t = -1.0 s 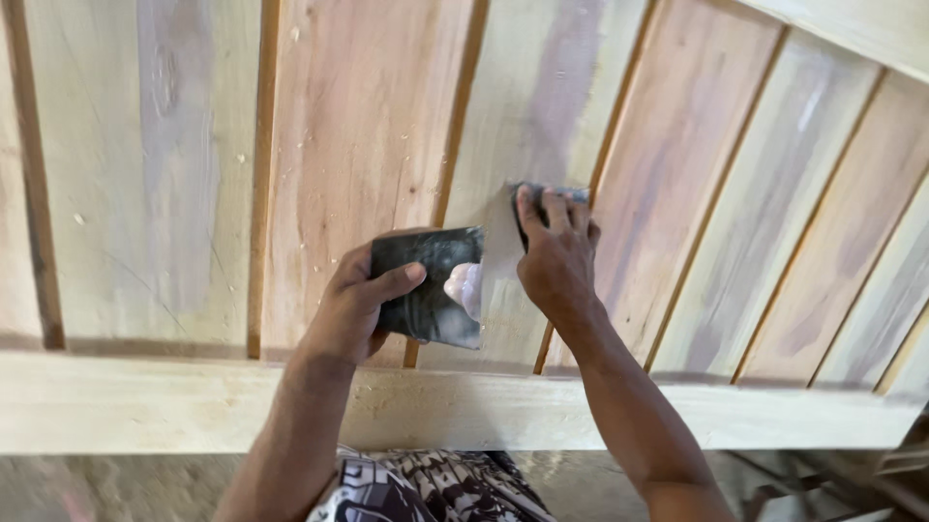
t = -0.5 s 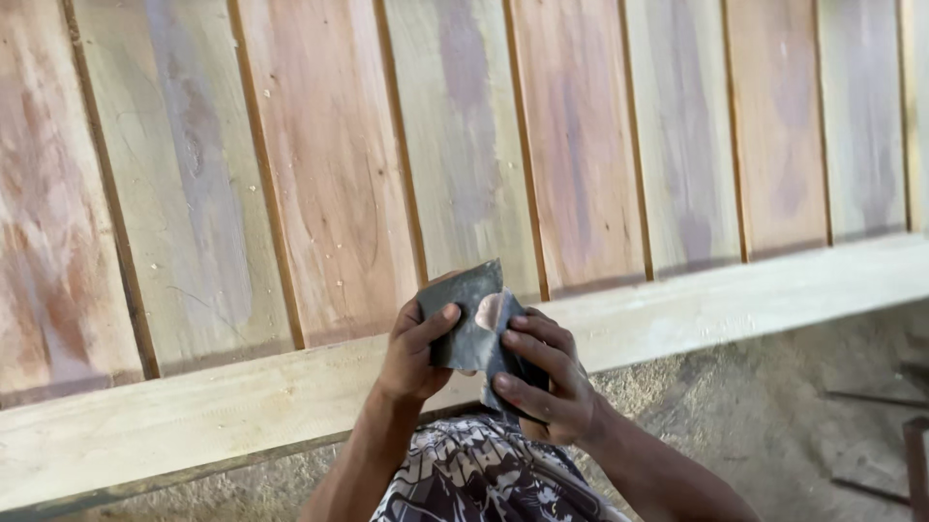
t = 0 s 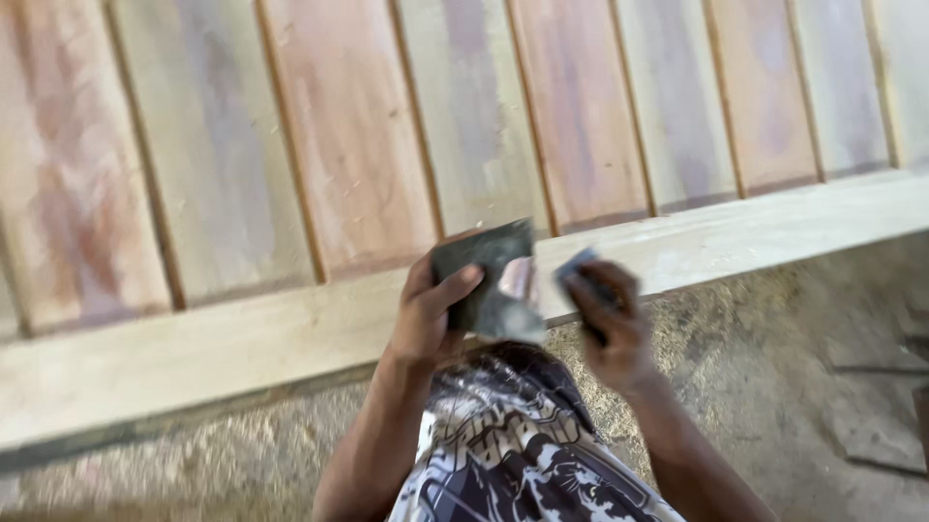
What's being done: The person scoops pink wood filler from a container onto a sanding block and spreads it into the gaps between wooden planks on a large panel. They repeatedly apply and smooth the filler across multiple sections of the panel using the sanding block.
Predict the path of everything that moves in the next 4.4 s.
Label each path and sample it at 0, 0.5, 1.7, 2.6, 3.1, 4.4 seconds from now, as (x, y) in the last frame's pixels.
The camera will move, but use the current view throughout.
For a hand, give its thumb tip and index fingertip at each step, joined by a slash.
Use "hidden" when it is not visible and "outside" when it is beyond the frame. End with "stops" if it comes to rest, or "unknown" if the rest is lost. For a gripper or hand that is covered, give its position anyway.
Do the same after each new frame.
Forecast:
dark square metal plate with pink filler: (489, 283) (580, 219) (532, 137) (435, 174) (465, 160) (771, 166)
dark flat putty scraper: (585, 291) (641, 238) outside outside (519, 84) (816, 109)
left hand: (473, 270)/(485, 238) (574, 201)/(580, 178) (521, 130)/(518, 126) (422, 172)/(419, 161) (452, 158)/(450, 146) (761, 138)/(752, 128)
right hand: (576, 294)/(566, 276) (652, 262)/(617, 247) outside outside (542, 86)/(511, 70) (822, 143)/(816, 114)

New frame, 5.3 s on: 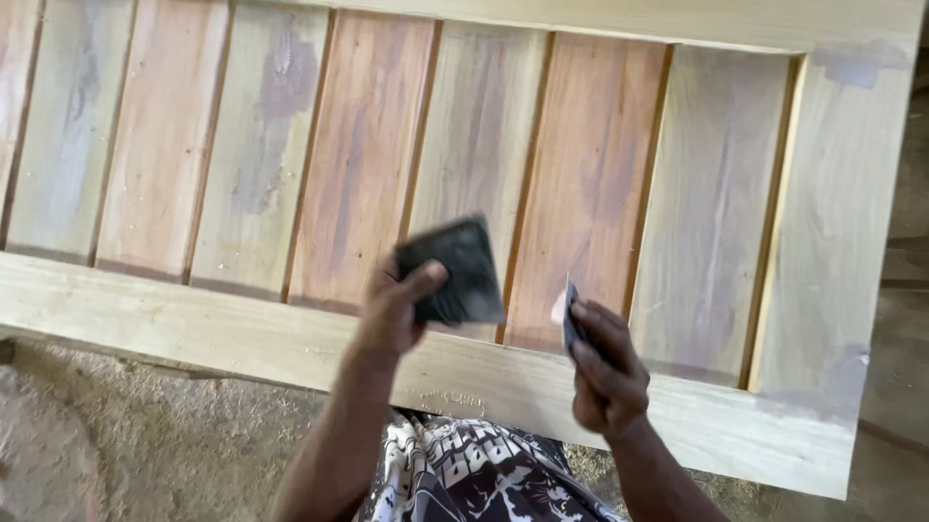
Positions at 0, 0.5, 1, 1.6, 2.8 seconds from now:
dark square metal plate with pink filler: (451, 273) (521, 345) (475, 375) (480, 411) outside
dark flat putty scraper: (572, 320) (570, 371) (585, 360) (565, 373) (245, 474)
left hand: (439, 269)/(452, 244) (510, 335)/(523, 301) (468, 357)/(481, 332) (468, 394)/(490, 382) outside/(133, 487)
right hand: (572, 360)/(566, 349) (568, 380)/(560, 385) (579, 370)/(584, 343) (564, 397)/(566, 347) (249, 481)/(223, 457)

